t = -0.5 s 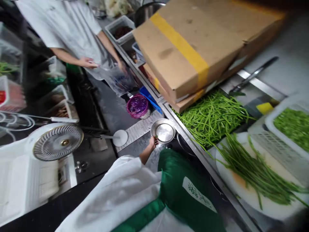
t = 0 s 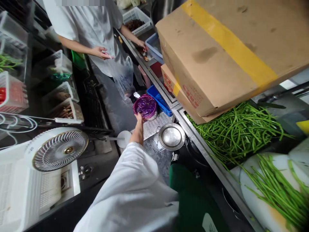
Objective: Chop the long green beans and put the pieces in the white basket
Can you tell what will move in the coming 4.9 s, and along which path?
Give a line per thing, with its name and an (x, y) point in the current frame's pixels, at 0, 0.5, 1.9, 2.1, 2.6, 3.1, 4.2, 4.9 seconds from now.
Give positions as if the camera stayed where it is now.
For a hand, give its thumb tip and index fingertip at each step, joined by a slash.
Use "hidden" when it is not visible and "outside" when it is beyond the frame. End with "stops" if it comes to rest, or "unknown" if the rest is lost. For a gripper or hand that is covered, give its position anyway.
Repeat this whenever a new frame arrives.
bunch of long green beans: (282, 190) (282, 190) (282, 190) (282, 190) (275, 195) (255, 180) (249, 174) (244, 172)
left hand: (143, 111)/(142, 112) (204, 172)/(206, 173) outside outside outside outside outside outside

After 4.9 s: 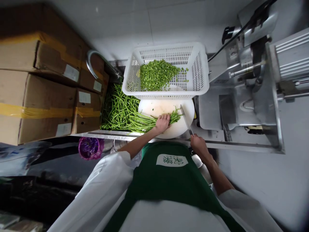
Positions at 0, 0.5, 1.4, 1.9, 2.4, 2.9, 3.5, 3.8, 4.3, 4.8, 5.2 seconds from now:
steel cleaver: (187, 121) (183, 117) (180, 119) (175, 117) (177, 119) (176, 119) (173, 114) (174, 117) (173, 116) (169, 114) (171, 119)
left hand: (169, 124)/(169, 115) (167, 126)/(167, 117) (165, 128)/(166, 119) (165, 128)/(166, 120) (168, 126)/(168, 118) (168, 126)/(168, 119) (167, 130)/(163, 116) (167, 126)/(164, 116) (166, 125)/(164, 116) (168, 125)/(165, 116) (165, 123)/(166, 121)
right hand: (192, 135)/(192, 139) (190, 130)/(190, 134) (188, 132)/(189, 135) (183, 131)/(184, 133) (184, 133)/(185, 136) (184, 133)/(185, 137) (180, 127)/(181, 126) (183, 132)/(185, 132) (182, 130)/(183, 130) (177, 127)/(178, 126) (180, 134)/(182, 134)

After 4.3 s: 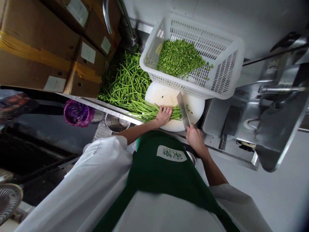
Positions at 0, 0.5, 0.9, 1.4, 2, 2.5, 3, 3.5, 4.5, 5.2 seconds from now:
steel cleaver: (183, 111) (179, 107) (180, 113) (179, 108) (178, 108) (176, 107) (176, 112) (174, 107) (176, 105) (175, 104)
left hand: (172, 118)/(172, 108) (174, 118)/(173, 108) (171, 115)/(172, 113) (171, 115)/(174, 113) (172, 114)/(174, 113) (171, 113)/(172, 111) (171, 113)/(172, 109) (169, 120)/(166, 106) (169, 116)/(166, 106) (166, 111)/(167, 108)
right hand: (188, 128)/(188, 127) (182, 123)/(183, 122) (185, 131)/(186, 131) (183, 125)/(184, 125) (182, 126)/(183, 126) (180, 123)/(181, 123) (179, 128)/(180, 128) (178, 122)/(178, 122) stops

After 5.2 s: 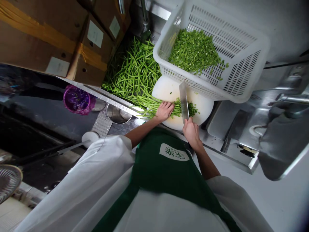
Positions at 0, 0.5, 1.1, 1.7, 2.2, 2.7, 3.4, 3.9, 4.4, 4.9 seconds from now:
steel cleaver: (184, 102) (179, 101) (177, 100) (174, 100) (184, 103) (186, 105) (183, 104) (181, 103) (177, 100) (183, 104)
left hand: (173, 108)/(174, 105) (174, 110)/(175, 106) (174, 109)/(175, 105) (172, 110)/(171, 101) (176, 112)/(175, 99) (176, 107)/(176, 104) (176, 108)/(178, 104) (176, 107)/(177, 104) (176, 106)/(173, 95) (176, 113)/(177, 100)
right hand: (185, 120)/(187, 121) (181, 118)/(182, 118) (180, 118)/(181, 118) (177, 117)/(177, 117) (186, 120)/(187, 119) (189, 122)/(190, 122) (187, 122)/(188, 122) (185, 121)/(186, 121) (180, 116)/(181, 116) (187, 121)/(187, 120)

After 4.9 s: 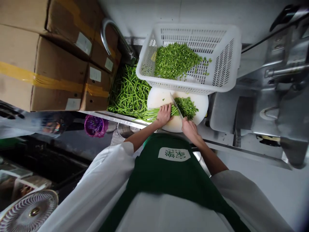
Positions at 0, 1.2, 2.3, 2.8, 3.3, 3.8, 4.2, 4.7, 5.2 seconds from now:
steel cleaver: (177, 107) (175, 109) (169, 107) (171, 106) (172, 107) (173, 109) (171, 108) (169, 109) (169, 110)
left hand: (173, 117)/(170, 105) (172, 113)/(173, 110) (170, 110)/(170, 110) (169, 121)/(165, 107) (168, 114)/(168, 111) stops
right hand: (184, 122)/(185, 121) (182, 123)/(184, 123) (177, 121)/(178, 121) (178, 121)/(180, 120) (179, 122)/(180, 122) (180, 123)/(182, 123) (180, 123)/(182, 122) (178, 123)/(180, 123) (178, 124)/(180, 124)

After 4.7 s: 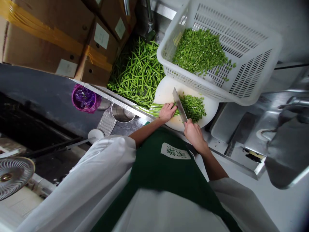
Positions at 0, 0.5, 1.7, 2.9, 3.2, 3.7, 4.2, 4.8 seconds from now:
steel cleaver: (180, 106) (179, 107) (182, 104) (179, 100) (175, 100) (174, 100) (173, 101) (171, 100)
left hand: (176, 110)/(177, 107) (174, 110)/(175, 107) (174, 107)/(174, 105) (174, 108)/(176, 105) (174, 108)/(176, 105) (173, 108)/(175, 105) (173, 107)/(173, 104) (170, 108)/(171, 106)
right hand: (185, 122)/(187, 122) (185, 123)/(186, 124) (186, 121)/(187, 121) (184, 118)/(185, 118) (181, 118)/(182, 118) (179, 117)/(180, 118) (177, 117)/(179, 117) (176, 118)/(178, 118)

